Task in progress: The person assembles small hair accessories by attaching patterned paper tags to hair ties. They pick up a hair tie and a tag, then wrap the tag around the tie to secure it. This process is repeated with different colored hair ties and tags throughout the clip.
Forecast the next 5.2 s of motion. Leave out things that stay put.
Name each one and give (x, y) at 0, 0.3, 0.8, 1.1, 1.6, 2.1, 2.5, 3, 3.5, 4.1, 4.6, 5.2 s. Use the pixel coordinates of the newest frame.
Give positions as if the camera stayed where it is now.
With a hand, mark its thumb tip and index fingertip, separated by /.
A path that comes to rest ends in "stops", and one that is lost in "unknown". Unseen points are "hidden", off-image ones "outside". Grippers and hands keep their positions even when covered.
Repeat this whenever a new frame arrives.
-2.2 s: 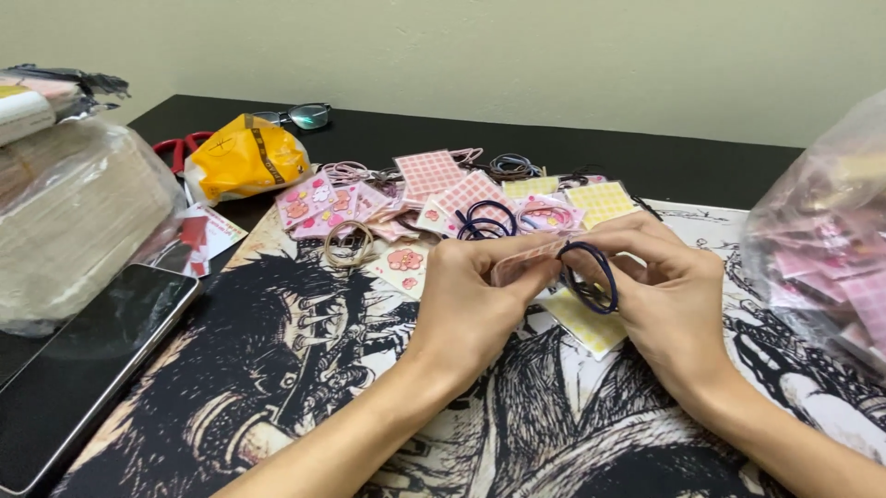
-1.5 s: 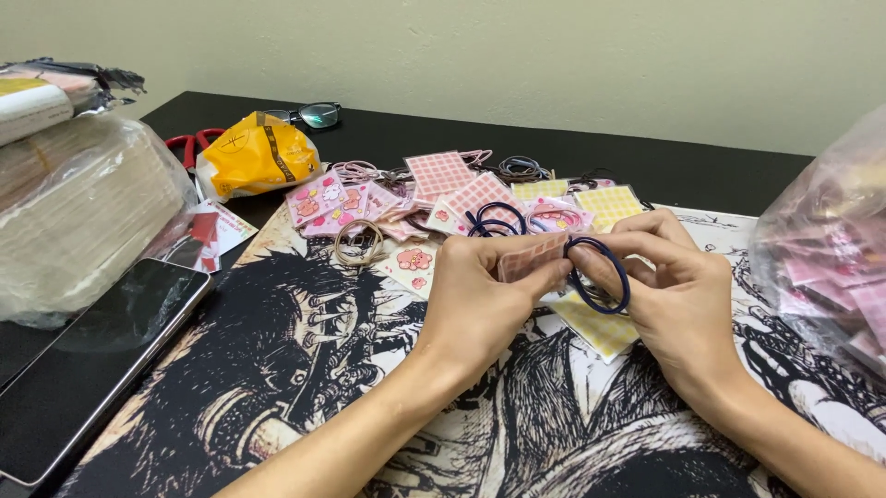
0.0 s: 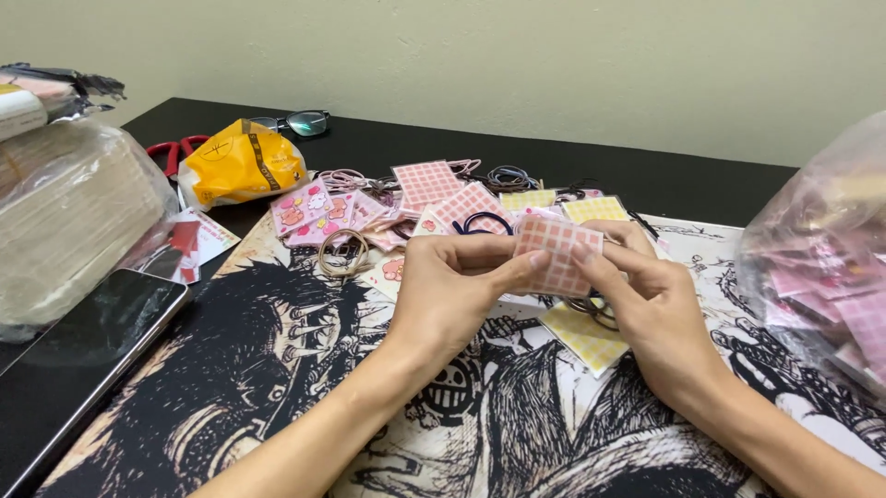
pink checkered packet: (556, 256) (562, 260) (565, 258) (568, 261) (551, 242) (556, 292) stops
left hand: (545, 258)/(545, 246) (550, 264)/(549, 248) (542, 254)/(542, 244) (549, 263)/(542, 249) (526, 248)/(521, 235) (570, 292)/(575, 274) (563, 284)/(574, 277) (559, 275)/(574, 279) (559, 267)/(576, 276) (570, 281)/(579, 272) (566, 280)/(572, 271) (563, 289)/(573, 281)
right hand: (580, 253)/(549, 243) (564, 266)/(541, 247) (566, 260)/(535, 253) (562, 271)/(533, 254) (567, 272)/(561, 231) (591, 260)/(575, 239) (595, 251)/(575, 239) (591, 257)/(568, 243) (591, 255)/(567, 246) (593, 259)/(572, 246) (583, 267)/(553, 243) (599, 248)/(561, 243)

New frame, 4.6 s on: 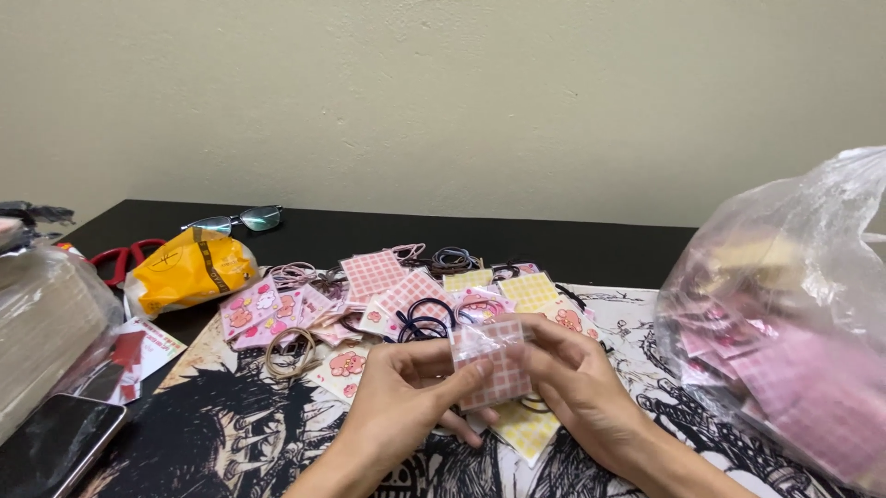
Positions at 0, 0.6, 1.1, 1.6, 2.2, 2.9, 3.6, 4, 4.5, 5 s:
pink checkered packet: (490, 364) (494, 369) (494, 374) (491, 372) (488, 368) (472, 367) (458, 374) (475, 352) (493, 349) (490, 346)
left hand: (494, 366)/(503, 354) (494, 374)/(505, 362) (495, 374)/(507, 367) (495, 374)/(506, 363) (492, 368)/(505, 359) (489, 369)/(489, 359) (489, 363)/(488, 353) (472, 346)/(477, 352) (473, 356)/(478, 358) (464, 342)/(468, 346)
right hand: (511, 350)/(488, 325) (525, 330)/(494, 326) (520, 339)/(500, 333) (510, 351)/(494, 327) (509, 347)/(491, 331) (512, 345)/(501, 343) (500, 360)/(489, 348) (511, 339)/(503, 336) (525, 327)/(517, 326) (523, 323)/(514, 324)

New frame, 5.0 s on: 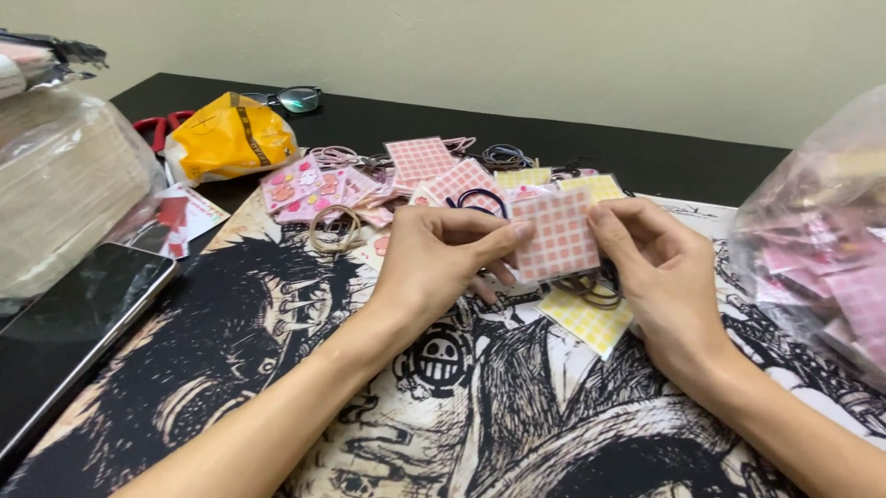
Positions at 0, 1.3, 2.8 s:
left hand: (528, 227)/(529, 235) (526, 218)/(532, 228) (520, 208)/(532, 227)

